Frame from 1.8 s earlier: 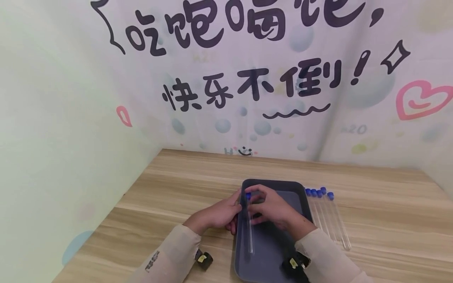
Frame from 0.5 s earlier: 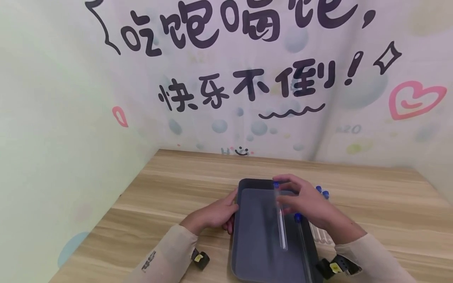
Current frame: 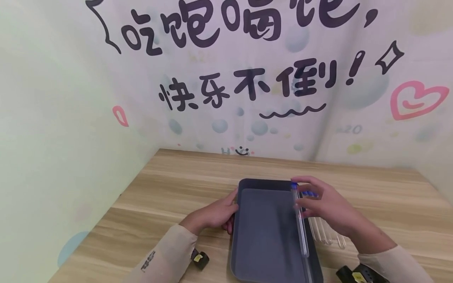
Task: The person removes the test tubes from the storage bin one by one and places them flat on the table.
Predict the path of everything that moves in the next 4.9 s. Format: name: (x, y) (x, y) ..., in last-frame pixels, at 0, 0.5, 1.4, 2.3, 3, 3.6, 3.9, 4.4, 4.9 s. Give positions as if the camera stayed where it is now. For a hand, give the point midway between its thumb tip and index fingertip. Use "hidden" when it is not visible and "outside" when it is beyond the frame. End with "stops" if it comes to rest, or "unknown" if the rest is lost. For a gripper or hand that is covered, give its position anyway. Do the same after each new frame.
clear test tube with blue cap: (299, 220) (314, 220) (336, 216) (344, 222) (345, 226) stops
right hand: (292, 190) (306, 191) (327, 188) (334, 196) (333, 202) (331, 203) (332, 202) (332, 200) (328, 193)

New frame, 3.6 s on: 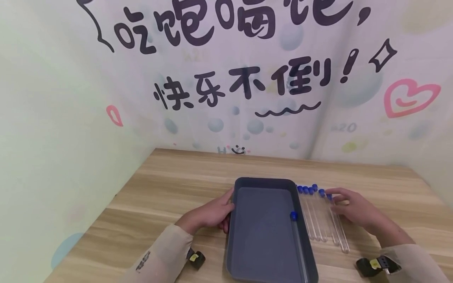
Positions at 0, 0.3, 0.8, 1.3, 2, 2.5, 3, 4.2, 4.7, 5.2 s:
clear test tube with blue cap: (300, 249) (300, 249) (300, 249) (300, 249) (300, 249) (300, 249) (300, 249) (296, 250) (277, 246) (266, 243)
right hand: (326, 200) (327, 200) (328, 197) (323, 191) (303, 194) (295, 198) (286, 205) (274, 210) (275, 210) (271, 210)

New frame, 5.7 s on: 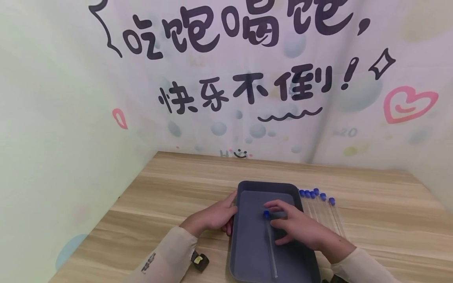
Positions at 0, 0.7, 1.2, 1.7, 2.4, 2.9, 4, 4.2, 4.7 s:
clear test tube with blue cap: (271, 246) (264, 247) (254, 248) (237, 246) (237, 246) (237, 242) stops
right hand: (266, 214) (260, 219) (260, 214) (257, 209) (243, 206) (243, 205) (238, 208) stops

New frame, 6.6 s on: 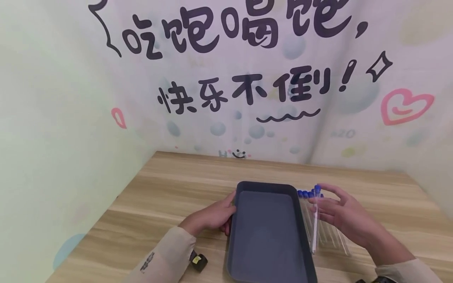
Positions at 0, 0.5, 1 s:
clear test tube with blue cap: (316, 220) (333, 219) (352, 221)
right hand: (316, 193) (335, 193) (350, 195)

